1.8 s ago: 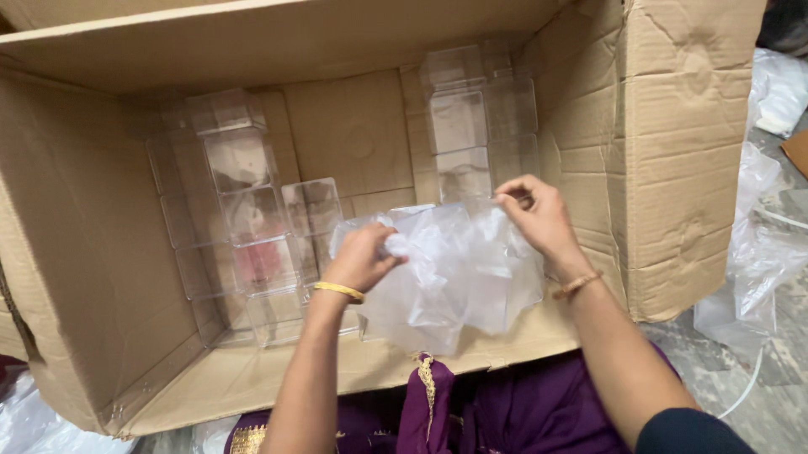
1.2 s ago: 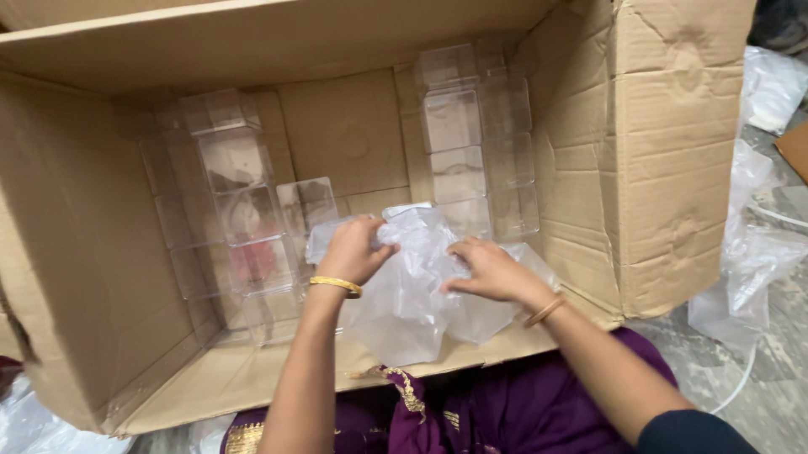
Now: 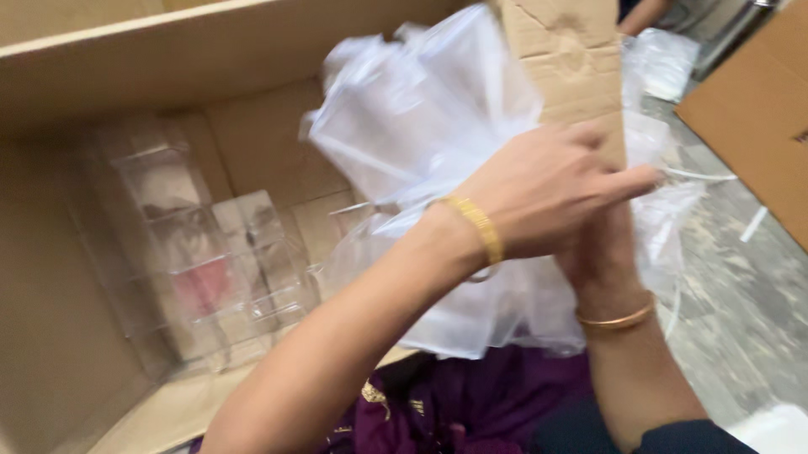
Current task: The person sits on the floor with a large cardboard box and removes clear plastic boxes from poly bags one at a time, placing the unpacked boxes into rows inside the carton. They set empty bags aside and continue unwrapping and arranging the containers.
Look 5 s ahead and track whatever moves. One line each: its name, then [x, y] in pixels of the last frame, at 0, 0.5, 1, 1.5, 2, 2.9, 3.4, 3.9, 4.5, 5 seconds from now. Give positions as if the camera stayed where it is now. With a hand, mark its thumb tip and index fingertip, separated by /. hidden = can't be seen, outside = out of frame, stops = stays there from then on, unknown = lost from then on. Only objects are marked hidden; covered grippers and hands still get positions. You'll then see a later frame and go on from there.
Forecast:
bunch of translucent poly bags: [448, 189] outside [690, 174] [625, 66] [606, 116] [606, 116] [606, 116] [606, 116] [606, 116] hidden
left hand: [591, 205]/[639, 184] [757, 155]/outside [548, 157]/[541, 147] [554, 153]/[546, 151] [557, 150]/[549, 151] [562, 141]/[552, 141] [564, 144]/[558, 135] [578, 153]/[559, 140] [394, 168]/[397, 157] [279, 267]/[291, 268]
right hand: [584, 169]/[569, 140] outside [686, 227]/[700, 221] [622, 135]/[626, 127] [594, 289]/[593, 237] [564, 305]/[548, 261] [565, 271]/[560, 238] [578, 243]/[612, 199] [532, 144]/[524, 127] [352, 313]/[342, 298]

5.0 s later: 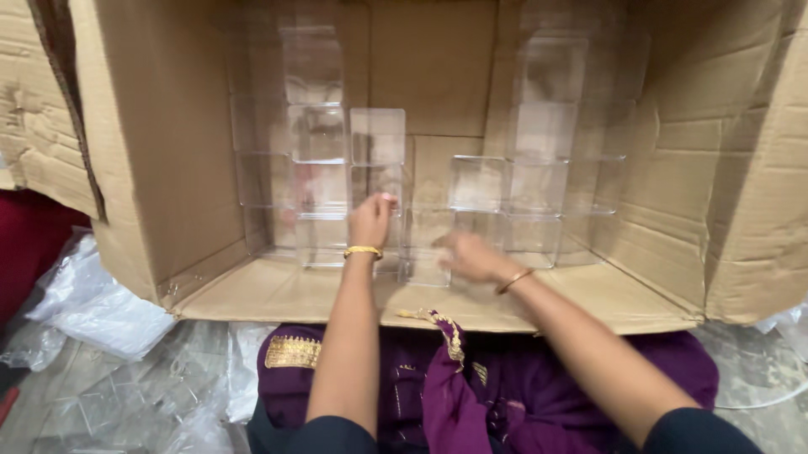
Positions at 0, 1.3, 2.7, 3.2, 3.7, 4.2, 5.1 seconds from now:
clear plastic box: [425, 259] [455, 203] [451, 219] [452, 231] [449, 205] [459, 200] [452, 207]
left hand: [385, 192]/[394, 197] [438, 188]/[438, 187] [435, 191]/[447, 193] [441, 197]/[450, 207] [401, 179]/[435, 191] [420, 183]/[435, 172] [418, 184]/[425, 176]
right hand: [439, 262]/[433, 244] [470, 220]/[485, 187] [463, 256]/[475, 173] [458, 257]/[474, 181] [484, 221]/[468, 190] [461, 232]/[479, 182] [461, 230]/[479, 187]

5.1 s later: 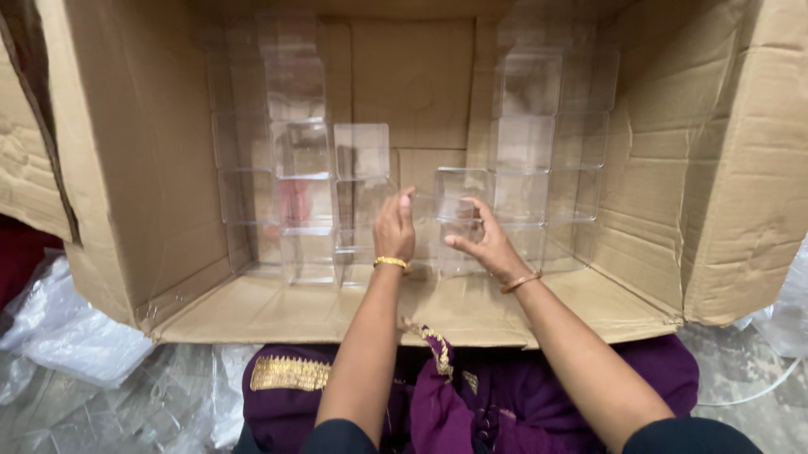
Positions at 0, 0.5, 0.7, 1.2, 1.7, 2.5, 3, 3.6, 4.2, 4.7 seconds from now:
clear plastic box: [437, 219] [406, 275] [387, 276] [398, 266] stops
poly bag with red print: [230, 391] [230, 391] [230, 391] [230, 391] [236, 374] [196, 400] [184, 406] [194, 413] stops
left hand: [402, 197]/[409, 189] [391, 241]/[376, 222] [388, 237]/[382, 226] [400, 238]/[405, 226] [184, 328]/[174, 331] [134, 446]/[157, 396] [149, 403]/[175, 364] [409, 245]/[413, 216] [286, 254]/[284, 240] [284, 291]/[280, 283]
right hand: [447, 241]/[462, 198] [453, 272]/[454, 226] [451, 260]/[460, 223] [424, 261]/[416, 240] [442, 242]/[438, 234] [434, 227]/[427, 216] [505, 228]/[497, 214] [493, 315]/[484, 268] [542, 336]/[515, 308] [522, 321]/[505, 276]

